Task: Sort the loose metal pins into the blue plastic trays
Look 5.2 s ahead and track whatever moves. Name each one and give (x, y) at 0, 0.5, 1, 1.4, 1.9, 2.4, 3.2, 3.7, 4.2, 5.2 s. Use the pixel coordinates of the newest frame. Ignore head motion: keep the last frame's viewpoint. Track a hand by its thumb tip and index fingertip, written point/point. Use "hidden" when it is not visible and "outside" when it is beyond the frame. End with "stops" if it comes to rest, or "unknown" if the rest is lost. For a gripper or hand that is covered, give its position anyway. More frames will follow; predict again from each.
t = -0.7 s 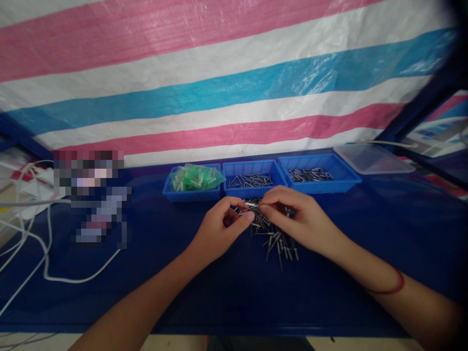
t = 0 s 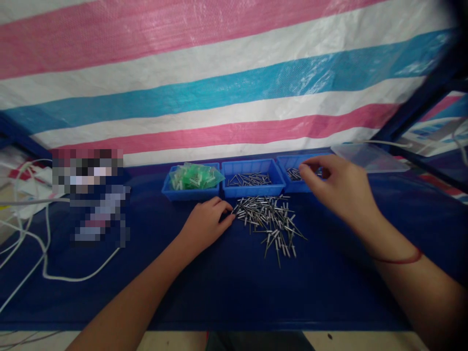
metal pin: hidden (238, 203) (250, 212) (246, 212) (256, 195) hidden hidden hidden hidden hidden
metal pin: hidden hidden hidden hidden hidden hidden hidden (247, 208) (249, 209) (259, 198)
left hand: (234, 216)/(232, 214) (235, 209)/(238, 208) (252, 220)/(253, 218) (251, 217)/(249, 216) (247, 214)/(244, 208) (241, 220)/(238, 210) (235, 213)/(235, 211) (244, 212)/(245, 212) stops
right hand: (304, 168)/(301, 169) (259, 208)/(257, 206) (255, 211)/(256, 214) (257, 215)/(254, 215) (269, 200)/(263, 201) (310, 168)/(315, 170) (257, 209)/(260, 211) (255, 213)/(249, 213) (251, 217)/(247, 220) (268, 198)/(269, 205)

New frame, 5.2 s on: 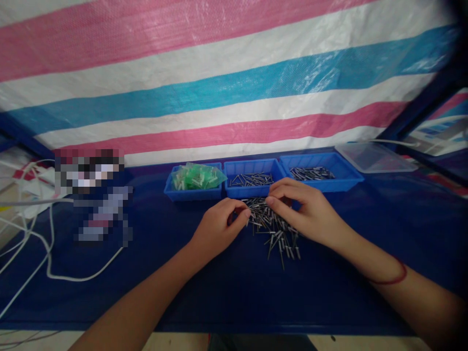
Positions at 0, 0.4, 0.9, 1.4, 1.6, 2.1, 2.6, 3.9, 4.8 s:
pile of loose metal pins: (271, 222) (271, 222) (271, 222) (271, 222) (271, 222) (271, 222) (271, 222) (272, 222) (259, 210)
left hand: (248, 212)/(248, 213) (242, 216)/(239, 203) (239, 213)/(240, 212) (245, 208)/(246, 210) (250, 213)/(251, 212) (258, 219)/(260, 217) (254, 218)/(249, 213) (281, 268)/(259, 206) (257, 225)/(256, 208)
right hand: (272, 198)/(273, 206) (307, 164)/(308, 161) (276, 195)/(272, 198) (261, 213)/(258, 212) (261, 208)/(259, 211) (260, 214)/(259, 214) (263, 213)/(258, 214) (304, 263)/(287, 212) (262, 224)/(261, 229)

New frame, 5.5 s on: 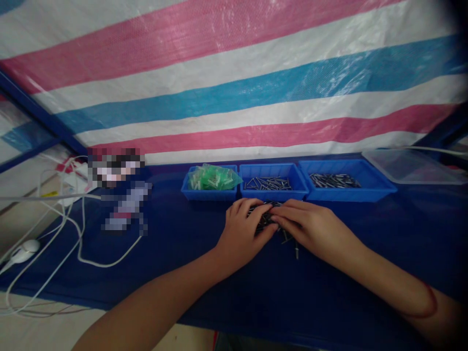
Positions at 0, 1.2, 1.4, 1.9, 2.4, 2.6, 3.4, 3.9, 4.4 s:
pile of loose metal pins: (268, 218) (282, 231) stops
metal pin: hidden (277, 215) (276, 215) (267, 210) (335, 158) hidden hidden hidden hidden
left hand: (276, 227)/(273, 207) (276, 219)/(278, 214) (279, 222)/(279, 217) (271, 216)/(269, 215) (281, 240)/(284, 229) (280, 246)/(290, 244) (276, 226)/(276, 222) (274, 217)/(271, 209) (271, 215)/(271, 212)
right hand: (279, 217)/(272, 219) (280, 213)/(280, 213) (279, 215)/(279, 216) (281, 217)/(277, 216) (349, 164)/(342, 171) (347, 167)/(348, 171) (282, 224)/(280, 224) (279, 221)/(271, 222) (276, 221)/(267, 219)

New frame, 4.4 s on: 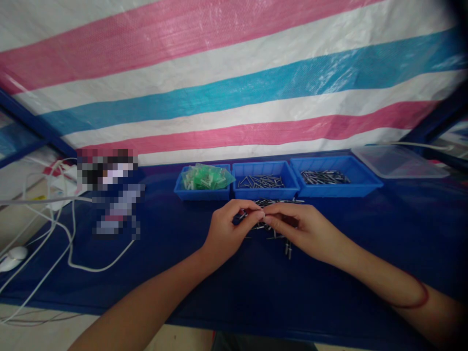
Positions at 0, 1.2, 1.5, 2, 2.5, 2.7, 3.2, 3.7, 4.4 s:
metal pin: (262, 213) (330, 155) hidden hidden hidden hidden hidden hidden hidden
metal pin: hidden hidden hidden (253, 204) (266, 211) (265, 212) (258, 212) hidden hidden
left hand: (261, 214)/(261, 211) (263, 233)/(264, 220) (259, 226)/(261, 223) (251, 207)/(254, 207) (264, 221)/(263, 214) (267, 222)/(268, 214) (264, 217)/(261, 215) (264, 237)/(265, 222) (254, 226)/(262, 223)
right hand: (265, 220)/(258, 219) (338, 158)/(336, 163) (329, 165)/(331, 173) (270, 218)/(260, 208) (271, 208)/(269, 214) (269, 214)/(266, 214) (271, 216)/(263, 215) (335, 168)/(341, 176) (266, 230)/(268, 233)

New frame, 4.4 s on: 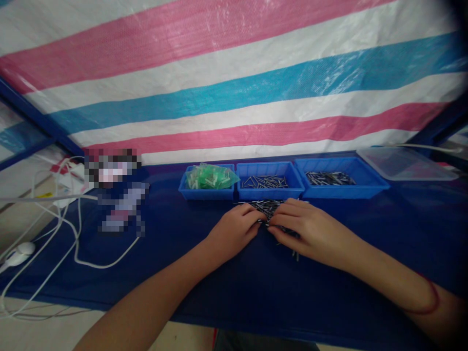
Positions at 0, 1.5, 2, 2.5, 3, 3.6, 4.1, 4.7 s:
metal pin: hidden (269, 212) (266, 215) (310, 165) hidden hidden hidden hidden
left hand: (259, 225)/(267, 222) (268, 217)/(270, 212) (272, 222)/(268, 219) (265, 220)/(266, 214) (278, 248)/(281, 233) (274, 235)/(276, 233) (271, 223)/(271, 224) (272, 220)/(274, 216)
right hand: (272, 229)/(274, 233) (276, 215)/(271, 215) (279, 219)/(272, 215) (323, 173)/(320, 175) (320, 171)/(325, 174) (295, 193)/(295, 197) (276, 224)/(273, 219) (279, 218)/(276, 218)

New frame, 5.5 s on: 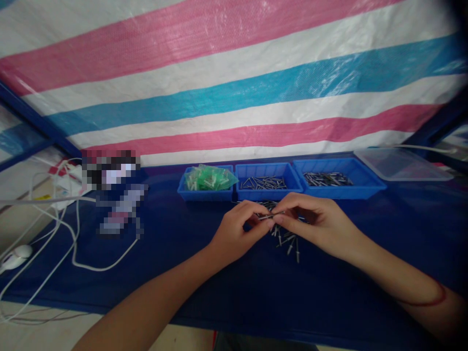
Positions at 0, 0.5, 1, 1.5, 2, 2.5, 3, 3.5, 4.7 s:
pile of loose metal pins: (282, 233) (282, 233) (281, 218) (281, 217) (276, 216) (276, 225) (276, 225) (276, 225) (279, 214)
metal pin: (268, 216) (312, 163) hidden hidden hidden hidden hidden hidden hidden
left hand: (274, 224)/(272, 219) (274, 235)/(274, 219) (292, 273)/(299, 258) (276, 244)/(279, 241) (272, 234)/(277, 228) (266, 218)/(272, 217) (271, 223)/(272, 216) (270, 222)/(268, 209) (292, 268)/(297, 259)
right hand: (277, 221)/(274, 218) (323, 170)/(318, 174) (306, 182)/(306, 168) (291, 200)/(287, 194) (288, 215)/(284, 218) (277, 214)/(274, 213) (277, 221)/(270, 219) (283, 208)/(280, 210) (303, 185)/(302, 183)

